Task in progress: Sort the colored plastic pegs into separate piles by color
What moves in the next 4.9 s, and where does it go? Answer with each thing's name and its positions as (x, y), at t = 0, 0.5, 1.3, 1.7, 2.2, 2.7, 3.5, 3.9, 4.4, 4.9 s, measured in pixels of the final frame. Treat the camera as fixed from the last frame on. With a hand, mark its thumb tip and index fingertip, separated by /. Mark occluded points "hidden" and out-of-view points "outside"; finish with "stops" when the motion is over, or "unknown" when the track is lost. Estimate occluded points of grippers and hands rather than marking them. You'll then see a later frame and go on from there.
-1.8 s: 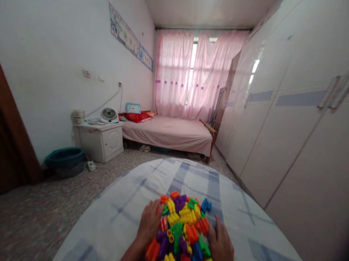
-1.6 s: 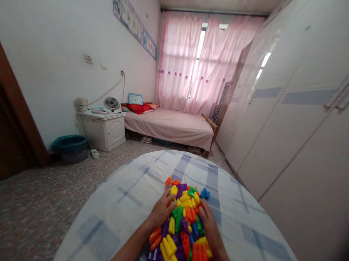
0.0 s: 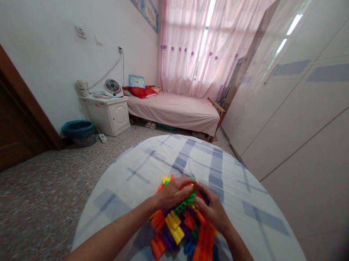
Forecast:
pile of colored plastic pegs: (183, 217) (184, 212) (184, 195) (186, 204) (187, 195) (188, 189) (187, 194) (187, 197) (189, 193) (188, 193)
orange peg block: hidden hidden outside outside (228, 255) (226, 246) stops
left hand: (192, 187)/(198, 183) (166, 257)/(165, 202) (181, 215)/(178, 194) (162, 258)/(168, 221) (180, 217)/(180, 218) (181, 202)/(184, 201) (185, 208)/(187, 203) (177, 199)/(178, 195) (182, 206)/(184, 201) (184, 209)/(186, 204)
right hand: (196, 197)/(193, 184) outside/(213, 229) (187, 219)/(203, 192) outside/(214, 243) (193, 213)/(196, 206) (199, 201)/(200, 194) (200, 205)/(197, 197) (222, 203)/(218, 198) (197, 211)/(198, 198) (193, 210)/(193, 201)

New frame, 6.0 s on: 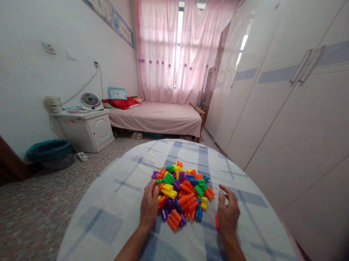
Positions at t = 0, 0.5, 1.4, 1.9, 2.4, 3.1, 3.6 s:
pile of colored plastic pegs: (182, 193) (182, 193) (182, 193) (177, 194) (177, 189) (173, 182) (165, 183)
orange peg block: (217, 221) (217, 221) (217, 221) (196, 225) (196, 228) hidden hidden
left hand: (155, 187)/(157, 181) (156, 188)/(158, 181) (156, 188)/(158, 181) (163, 190)/(164, 182) (158, 187)/(161, 182) (158, 186)/(164, 182) (156, 185)/(158, 179)
right hand: (222, 193)/(220, 187) (218, 194)/(217, 190) (216, 194)/(215, 190) (190, 192)/(191, 182) (165, 229)/(161, 201) (172, 203)/(169, 192) (165, 176)/(167, 166)

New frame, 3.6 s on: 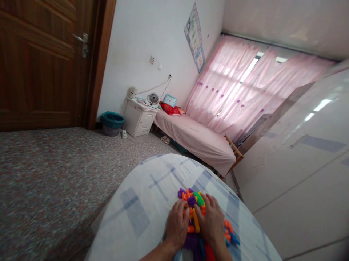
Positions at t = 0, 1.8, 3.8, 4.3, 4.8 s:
pile of colored plastic pegs: (197, 214) (201, 226) (202, 231) (203, 228) (204, 232)
left hand: (188, 209)/(189, 203) (195, 216)/(196, 208) (199, 226)/(200, 217) (198, 225)/(200, 215) unknown
right hand: (197, 205)/(201, 195) (214, 222)/(213, 212) outside/(200, 243) (199, 251)/(198, 231) outside/(185, 255)

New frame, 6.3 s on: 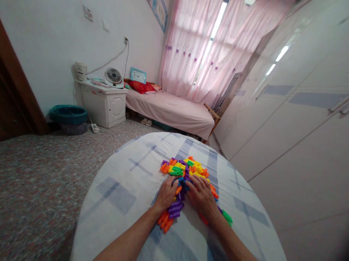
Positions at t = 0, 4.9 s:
pile of colored plastic pegs: (185, 181) (195, 176)
right hand: (190, 190)/(186, 182) (222, 185)/(217, 185)

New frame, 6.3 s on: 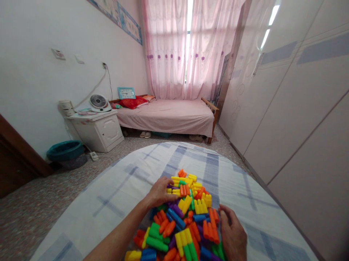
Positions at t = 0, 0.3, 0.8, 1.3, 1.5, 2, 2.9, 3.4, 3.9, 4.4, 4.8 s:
pile of colored plastic pegs: (180, 221) (183, 220) (183, 216) (188, 222) (186, 223) (188, 228) (183, 232) (176, 234) (172, 251) (175, 251) (165, 253)
small orange peg block: hidden hidden hidden hidden hidden hidden (217, 199) (215, 199) (212, 205) (212, 203) (179, 204)
left hand: (177, 198)/(174, 187) (176, 203)/(176, 198) (184, 173)/(181, 168) (203, 206)/(200, 188) (197, 200)/(195, 187) (181, 225)/(190, 231) (197, 214)/(199, 207) (138, 228)/(140, 210) (145, 233)/(150, 217) (142, 232)/(149, 218) (140, 232)/(148, 220)
right hand: (222, 211)/(219, 208) (222, 211)/(219, 207) (222, 211)/(219, 207) (223, 211)/(219, 206) (223, 211)/(219, 206) (223, 211)/(218, 206) (220, 210)/(220, 199) (211, 209)/(209, 202) (192, 210)/(192, 198) (207, 200)/(210, 191) (180, 210)/(180, 201)

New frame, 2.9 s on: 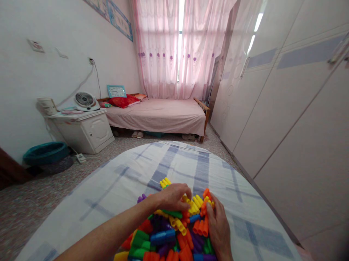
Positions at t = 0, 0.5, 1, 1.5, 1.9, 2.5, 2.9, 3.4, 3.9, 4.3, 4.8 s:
pile of colored plastic pegs: (174, 228) (168, 230) (164, 247) (167, 247) (157, 249) (163, 249) (159, 244) (152, 246) (159, 238) (148, 247) (154, 245)
small orange peg block: (207, 194) (205, 194) (202, 199) (202, 198) (170, 201) hidden hidden hidden hidden hidden hidden
left hand: (188, 210)/(190, 203) (129, 228)/(131, 210) (137, 232)/(142, 217) (133, 231)/(140, 217) (131, 232)/(139, 220) outside/(146, 232) outside/(147, 233) (138, 250)/(140, 219) (134, 230)/(140, 211) (134, 228)/(141, 210) (131, 228)/(141, 211)
right hand: (209, 204)/(210, 194) (202, 204)/(199, 197) (183, 206)/(183, 195) (197, 195)/(201, 187) (172, 207)/(172, 199) outside outside/(186, 231) (172, 230)/(179, 206) (184, 218)/(186, 206) (143, 241)/(147, 216) outside

